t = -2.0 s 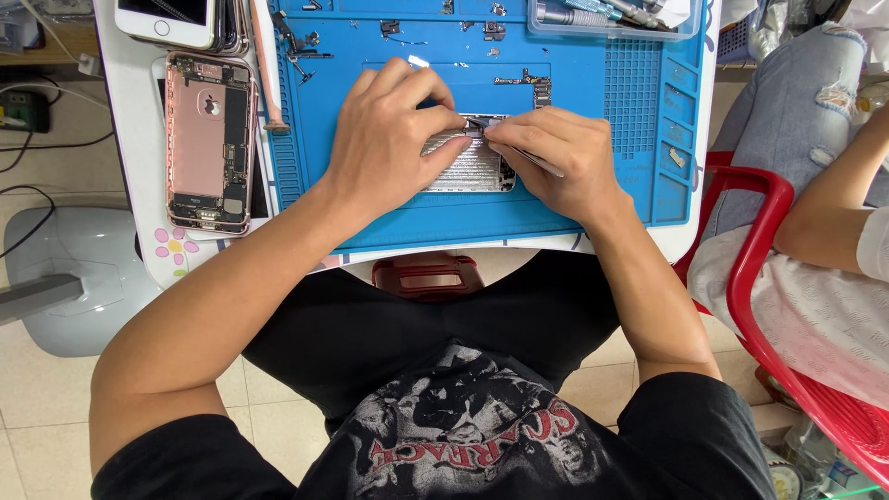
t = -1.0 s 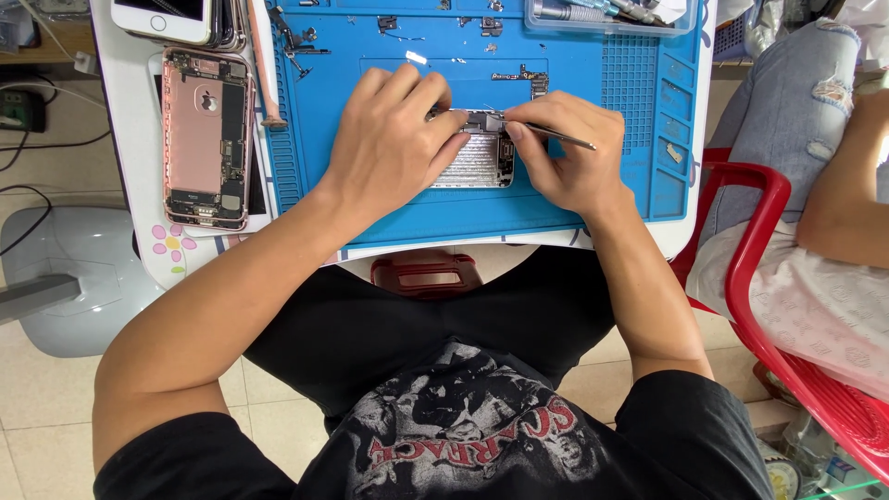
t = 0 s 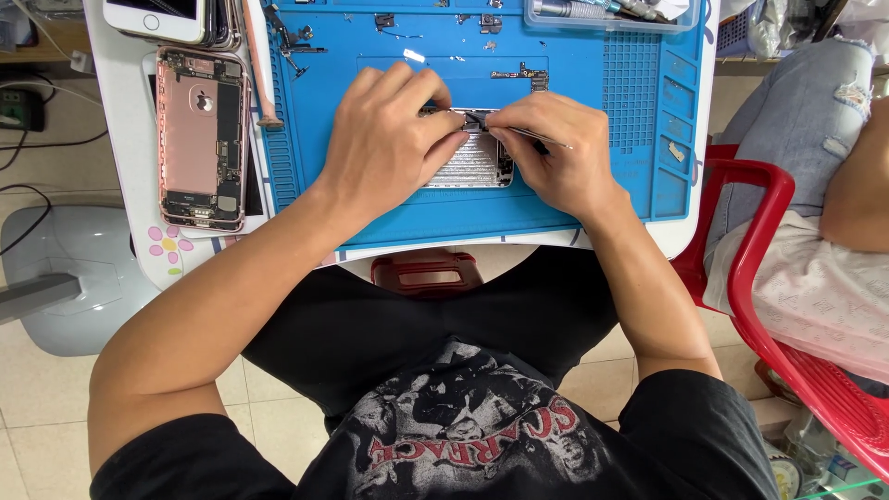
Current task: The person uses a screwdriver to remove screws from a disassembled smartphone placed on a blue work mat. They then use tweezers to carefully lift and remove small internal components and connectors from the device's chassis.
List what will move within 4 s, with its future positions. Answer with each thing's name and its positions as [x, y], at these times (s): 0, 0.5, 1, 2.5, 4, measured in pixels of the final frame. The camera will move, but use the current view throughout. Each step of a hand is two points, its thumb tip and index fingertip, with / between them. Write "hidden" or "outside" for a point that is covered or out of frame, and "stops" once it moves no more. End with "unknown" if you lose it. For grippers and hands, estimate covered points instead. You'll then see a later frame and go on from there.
left hand: [468, 126]/[456, 119] [468, 134]/[450, 121] [469, 138]/[448, 90] [445, 87]/[441, 92] [446, 92]/[446, 97]

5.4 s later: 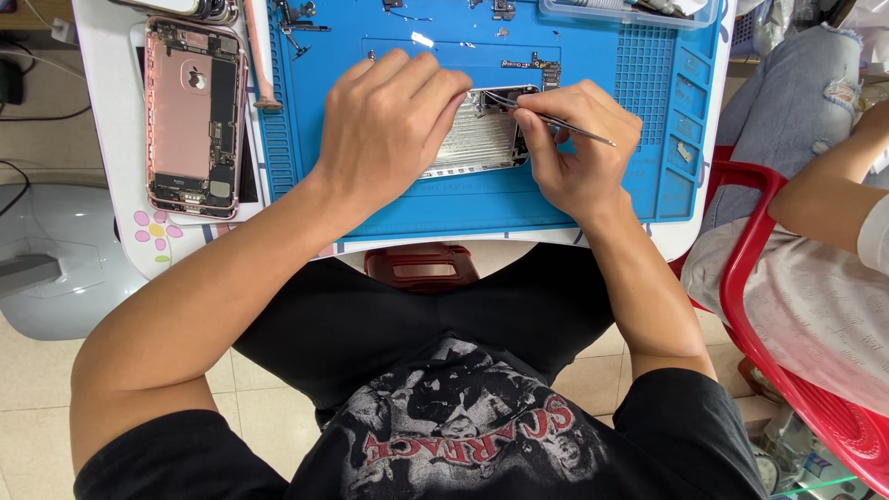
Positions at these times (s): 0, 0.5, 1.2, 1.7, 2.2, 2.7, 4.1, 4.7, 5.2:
metal tweezers: [551, 119] [548, 121] [544, 122] [559, 112] [557, 107] [549, 128] [545, 102] stops
left hand: [462, 84]/[459, 89] [462, 84]/[459, 91] [462, 86]/[459, 91] [454, 84]/[449, 94] [478, 100]/[468, 106] [471, 89]/[468, 89] [464, 105]/[455, 100] [463, 104]/[461, 99] [460, 99]/[470, 103]
right hand: [525, 108]/[523, 108] [523, 109]/[520, 107] [516, 110]/[513, 108] [529, 104]/[519, 102] [520, 103]/[511, 106] [518, 116]/[521, 109] [519, 95]/[509, 98] stops

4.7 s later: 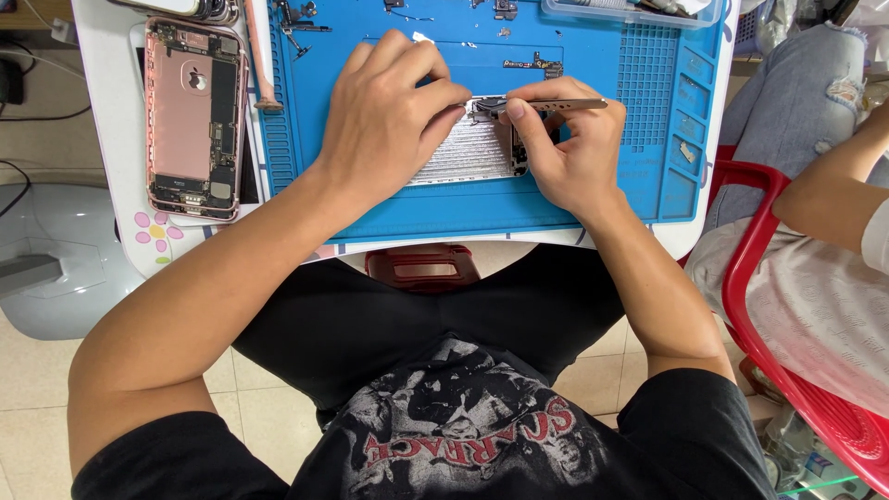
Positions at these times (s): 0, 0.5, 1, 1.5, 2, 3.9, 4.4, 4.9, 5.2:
metal tweezers: [545, 106] [543, 107] [543, 109] [541, 107] [543, 108] [605, 149] stops
gray precision screwdriver: hidden hidden hidden hidden hidden hidden hidden [607, 1] [540, 50]
left hand: [465, 104]/[463, 99] [462, 99]/[473, 103] [460, 94]/[471, 109] [467, 103]/[474, 105] [465, 101]/[466, 107] [479, 121]/[474, 85] [483, 117]/[469, 95] [484, 119]/[473, 93] [484, 120]/[474, 89]

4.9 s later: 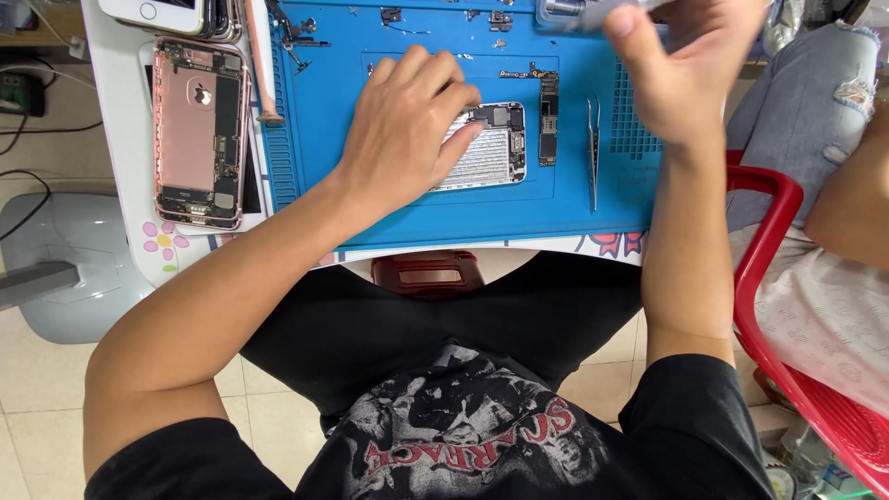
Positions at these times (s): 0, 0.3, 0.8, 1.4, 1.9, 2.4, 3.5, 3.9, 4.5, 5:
gray precision screwdriver: [600, 12] [535, 62] [525, 71] [522, 71] [521, 74] [514, 87] [481, 91] [477, 97] [479, 91] [479, 90]
right hand: [623, 21]/outside [513, 71]/[514, 65] [498, 83]/[506, 75] [495, 86]/[502, 76] [494, 87]/[503, 79] [485, 94]/[496, 86] [486, 76]/[483, 68] [469, 86]/[475, 85] [483, 85]/[478, 67] [485, 76]/[481, 61]

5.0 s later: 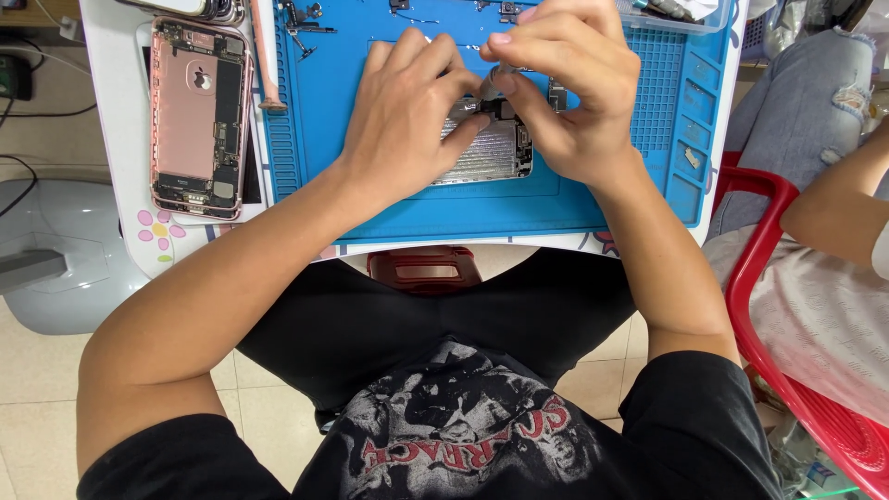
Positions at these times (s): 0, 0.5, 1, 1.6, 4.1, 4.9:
gray precision screwdriver: [493, 81] [495, 81] [498, 82] [505, 85] [679, 18] hidden
left hand: [490, 118]/[479, 90] [490, 117]/[482, 87] [490, 115]/[478, 90] [489, 118]/[481, 91] [473, 116]/[460, 130] [465, 96]/[455, 96]
right hand: [499, 66]/[496, 50] [499, 74]/[495, 66] [505, 67]/[501, 58] [497, 75]/[515, 69] outside/[658, 26] [498, 94]/[495, 98]

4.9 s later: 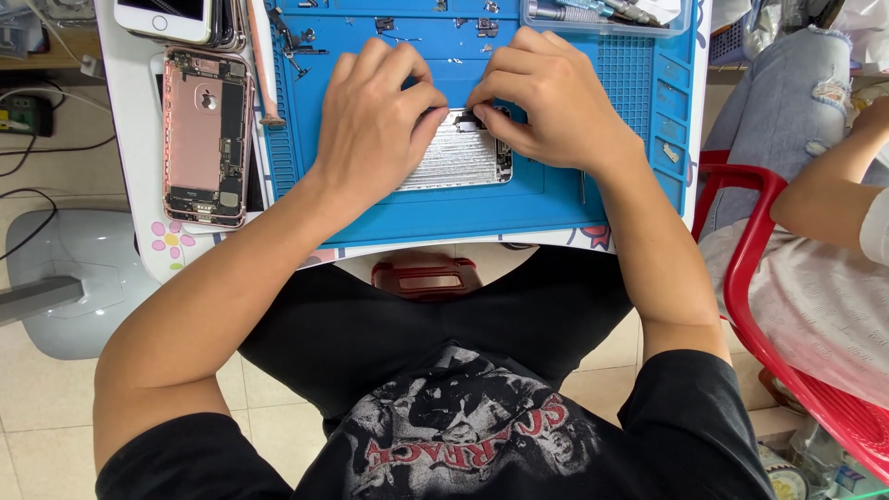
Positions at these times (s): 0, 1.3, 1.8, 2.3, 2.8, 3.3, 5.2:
white smartphone screen assembly: [443, 150] [453, 108] [453, 105] [453, 89] [453, 86] [448, 96] [431, 93]
left hand: [448, 105]/[438, 106] [472, 101]/[452, 89] [457, 84]/[452, 77] [437, 66]/[439, 39] [431, 66]/[435, 38] [431, 71]/[431, 69] [403, 72]/[433, 90]
right hand: [477, 102]/[475, 106] [471, 104]/[481, 94] [470, 95]/[484, 95] [493, 64]/[473, 57] [491, 59]/[489, 56] [569, 116]/[602, 132] outside

